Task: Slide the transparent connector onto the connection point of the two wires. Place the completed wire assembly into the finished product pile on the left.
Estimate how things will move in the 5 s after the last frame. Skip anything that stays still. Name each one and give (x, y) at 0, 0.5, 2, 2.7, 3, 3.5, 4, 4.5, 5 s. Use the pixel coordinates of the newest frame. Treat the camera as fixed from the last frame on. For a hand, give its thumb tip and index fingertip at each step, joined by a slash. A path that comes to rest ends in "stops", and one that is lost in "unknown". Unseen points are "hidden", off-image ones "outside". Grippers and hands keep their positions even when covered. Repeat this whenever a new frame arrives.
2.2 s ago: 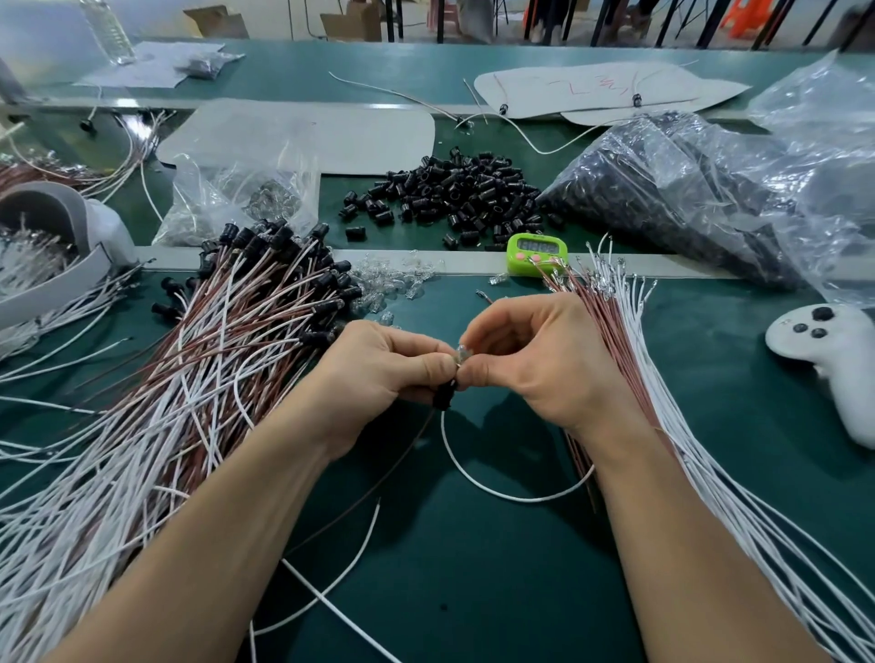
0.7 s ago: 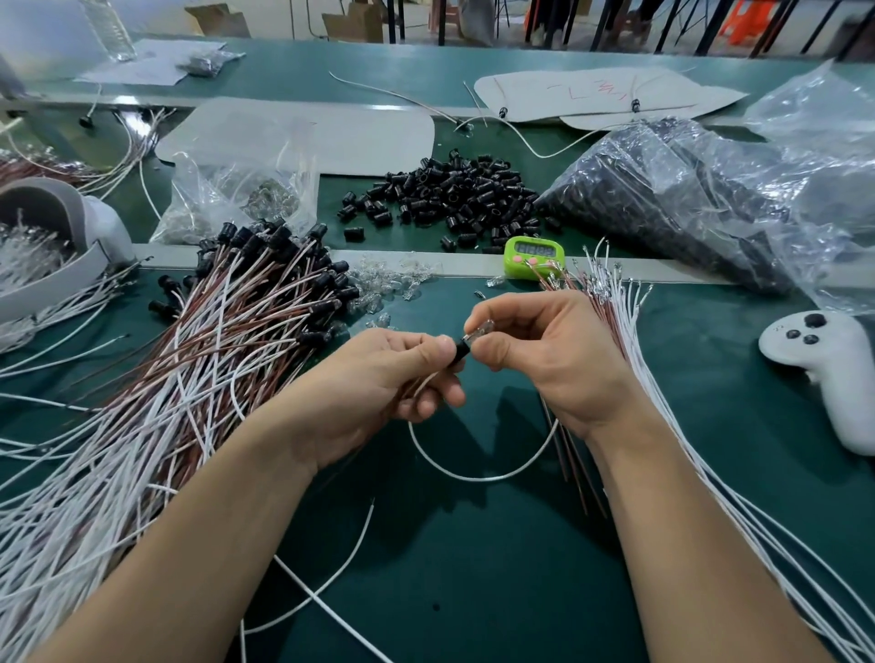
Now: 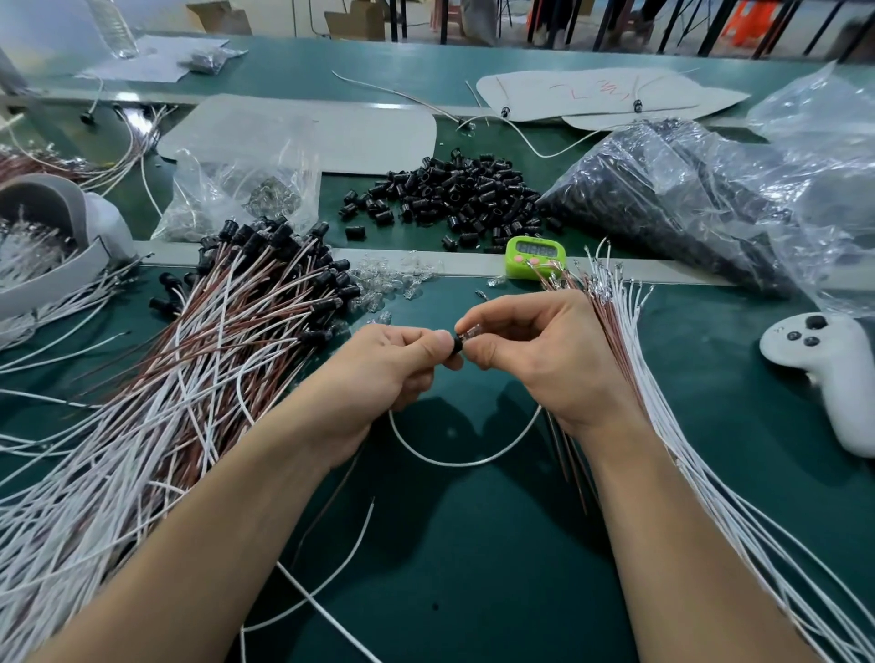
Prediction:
black sleeve assembly with white and brown wires: (454, 346) (457, 345) (463, 353) (458, 335) (457, 317) (428, 176) (243, 237) (196, 300) (167, 302)
left hand: (448, 333)/(458, 367) (458, 345)/(472, 366) (462, 362)/(469, 364) (450, 337)/(459, 359) (445, 327)/(466, 352) (378, 212)/(389, 205) (120, 257)/(98, 259) (109, 314)/(116, 309) (80, 320)/(93, 325)
right hand: (462, 347)/(457, 334) (469, 340)/(458, 330) (463, 352)/(453, 344) (458, 340)/(462, 328) (487, 315)/(493, 297) (601, 117)/(608, 94) (380, 220)/(379, 221) (182, 390)/(194, 386) (344, 284)/(316, 298)

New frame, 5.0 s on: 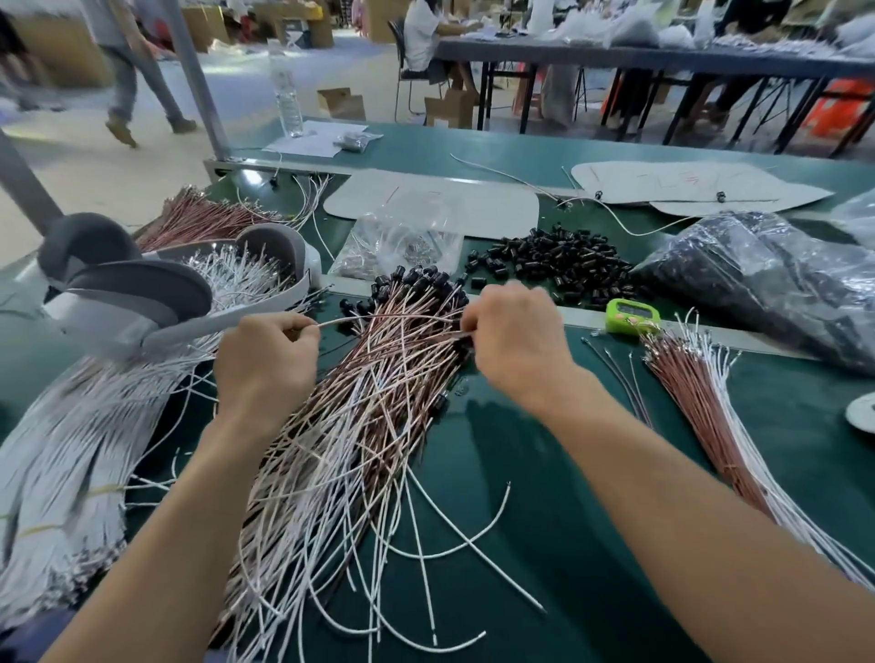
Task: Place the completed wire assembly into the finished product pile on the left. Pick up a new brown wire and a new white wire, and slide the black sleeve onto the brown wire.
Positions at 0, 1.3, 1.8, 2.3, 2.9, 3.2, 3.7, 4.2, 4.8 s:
brown wire: hidden hidden hidden hidden hidden hidden hidden (625, 331) (642, 320)
left hand: (312, 324)/(316, 328) (450, 344)/(457, 306) (465, 356)/(501, 351) (445, 360)/(458, 345) (447, 356)/(441, 338) (430, 370)/(435, 375) (551, 375)/(551, 373) (619, 390)/(626, 398) (561, 338)/(570, 352)
right hand: (490, 319)/(466, 328) (499, 372)/(483, 370) (459, 394)/(458, 392) (470, 399)/(456, 381) (478, 318)/(483, 327) (538, 340)/(519, 333) (618, 386)/(625, 374) (629, 326)/(628, 326) (602, 325)/(604, 328)

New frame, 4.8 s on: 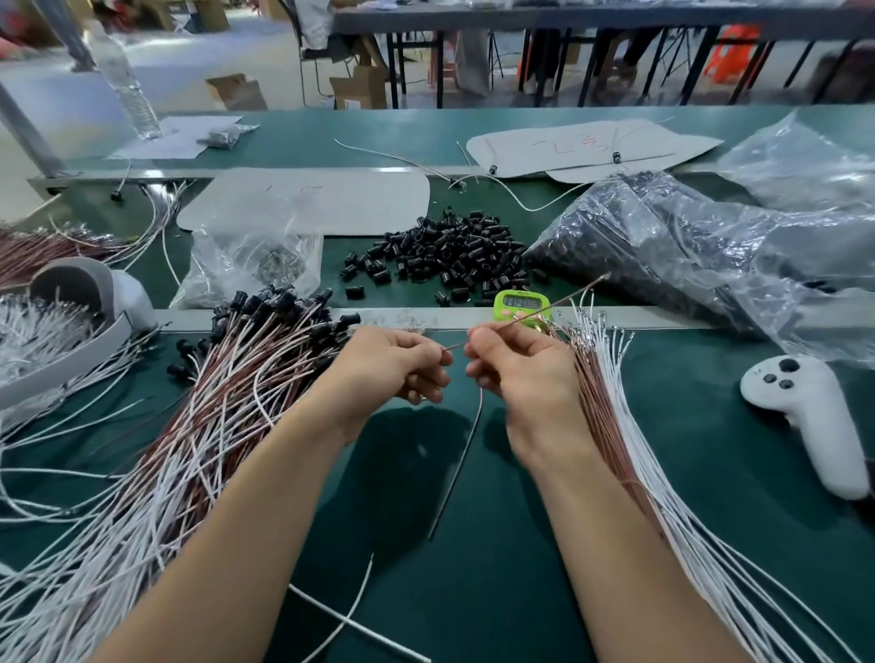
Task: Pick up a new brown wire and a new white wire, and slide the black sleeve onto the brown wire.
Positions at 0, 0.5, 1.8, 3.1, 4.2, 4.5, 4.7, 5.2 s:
brown wire: (517, 321) (508, 328) (492, 341) (445, 372) (430, 508) (423, 500) (413, 490) (407, 483)
black plastic sleeve: hidden hidden (412, 386) (422, 389) (450, 388) (428, 388) stops
left hand: (434, 353)/(445, 369) (456, 293)/(439, 296) (421, 399)/(420, 376) (427, 406)/(422, 374) (436, 398)/(451, 421) (437, 415)/(435, 429) (427, 404)/(427, 414) (425, 397)/(433, 390)
right hand: (475, 333)/(473, 338) (478, 333)/(481, 342) (453, 358)/(464, 351) (428, 390)/(427, 384) (442, 373)/(432, 377) (423, 389)/(417, 367) (426, 398)/(420, 371) (420, 401)/(418, 375)

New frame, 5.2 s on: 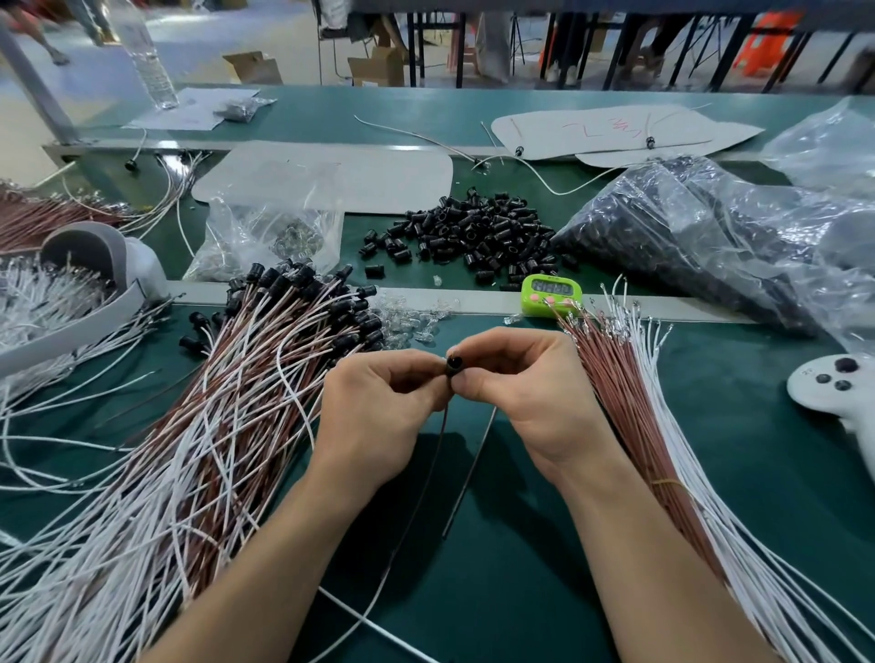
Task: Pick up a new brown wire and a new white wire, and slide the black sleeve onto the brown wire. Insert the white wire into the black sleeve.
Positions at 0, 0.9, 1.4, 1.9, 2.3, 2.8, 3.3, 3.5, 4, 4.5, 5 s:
brown wire: (431, 472) (430, 481) (429, 486) (429, 490) (436, 498) (421, 477) (427, 469) (431, 470) (431, 485) stops
black plastic sleeve: (454, 365) (450, 368) (451, 369) (454, 372) (459, 370) (428, 346) (456, 366) (453, 365) (455, 376) (470, 384) (471, 389)
white wire: hidden hidden (677, 421) (685, 342) (498, 340) (438, 399) (499, 275) (456, 277) (478, 279) (529, 291) (532, 289)
left hand: (450, 382)/(461, 374) (450, 374)/(459, 365) (448, 374)/(457, 367) (451, 375)/(460, 370) (457, 369)/(479, 366) (424, 345)/(440, 343) (457, 374)/(464, 355) (454, 374)/(460, 355) (447, 364)/(452, 355) (463, 381)/(471, 366) (467, 388)/(471, 368)
right hand: (447, 385)/(448, 357) (456, 381)/(469, 365) (675, 409)/(682, 424) (680, 309)/(660, 332) (496, 256)/(483, 269) (444, 395)/(464, 439) (492, 370)/(470, 369) (462, 383)/(449, 382) (459, 393)/(453, 381) (473, 402)/(462, 386) (475, 400)/(461, 387)

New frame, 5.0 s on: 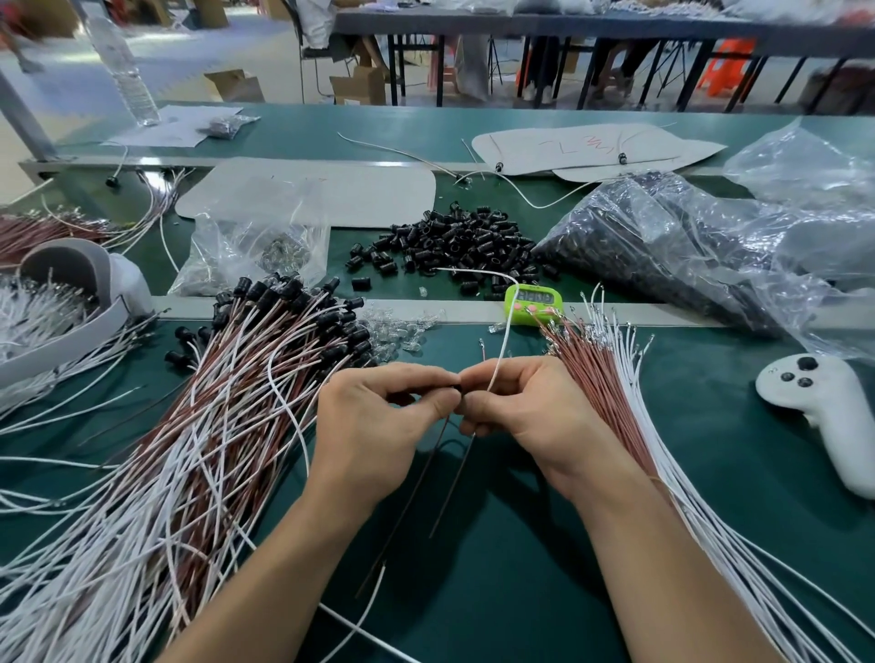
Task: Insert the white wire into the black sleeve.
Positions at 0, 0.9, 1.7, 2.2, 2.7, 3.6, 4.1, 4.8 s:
brown wire: (417, 489) (414, 499) (416, 502) (416, 502) (411, 510) (399, 528) (398, 524) (406, 506)
white wire: (514, 298) (539, 314) (538, 315) (537, 312) (542, 314) (532, 311) stops
left hand: (454, 395)/(458, 375) (450, 398)/(454, 385) (447, 395)/(459, 389) (444, 394)/(450, 384) (443, 396)/(445, 388) (437, 387)/(441, 397) (413, 359)/(401, 417) (427, 385)/(447, 354)
right hand: (462, 407)/(449, 395) (493, 351)/(483, 340) (467, 371)/(467, 371) (468, 355)/(470, 386) (475, 352)/(479, 380) (455, 367)/(460, 393) (443, 379)/(444, 394) (448, 373)/(450, 395)

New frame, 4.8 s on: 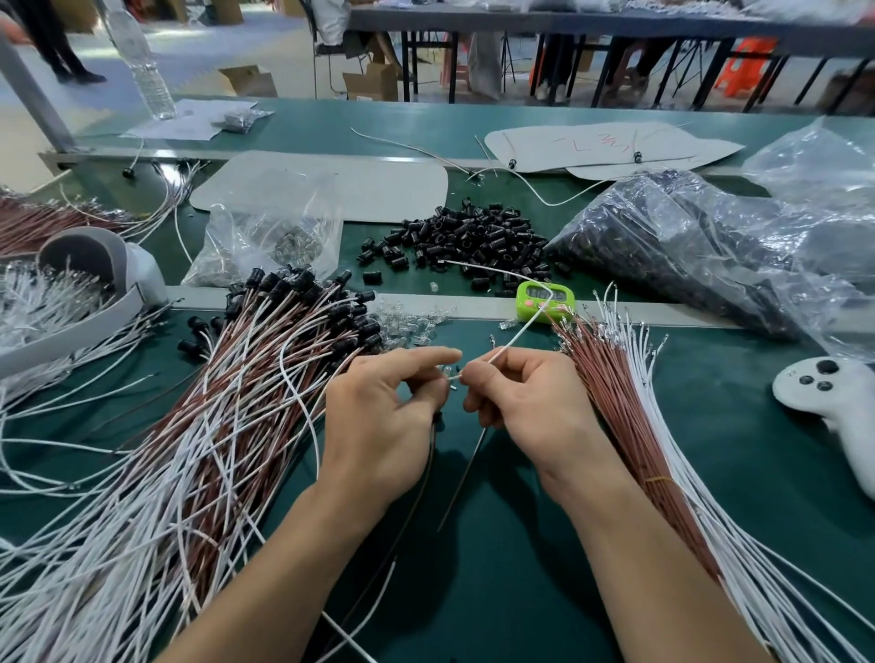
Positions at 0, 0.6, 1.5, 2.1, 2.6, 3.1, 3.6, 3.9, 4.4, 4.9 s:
brown wire: (417, 499) (404, 524) (415, 502) (412, 508) (424, 498) (429, 489) (428, 489) (419, 484) (435, 458) (442, 437)
black plastic sleeve: hidden (439, 421) (435, 413) (416, 402) (414, 396) (443, 372) (459, 381) (454, 377) (462, 392) (455, 381)
left hand: (440, 378)/(460, 347) (417, 372)/(441, 308) (423, 368)/(446, 333) (445, 393)/(438, 377) (457, 406)/(447, 371) (459, 386)/(451, 358) (457, 381)/(453, 335) (478, 396)/(472, 354) (490, 421)/(481, 379) (481, 398)/(478, 362)
right hand: (461, 367)/(463, 388) (449, 373)/(447, 385) (454, 369)/(452, 380) (480, 358)/(476, 355) (489, 357)/(478, 363) (434, 395)/(437, 379) (442, 392)/(448, 375) (437, 397)/(453, 375) (446, 408)/(457, 392) (447, 396)/(455, 382)

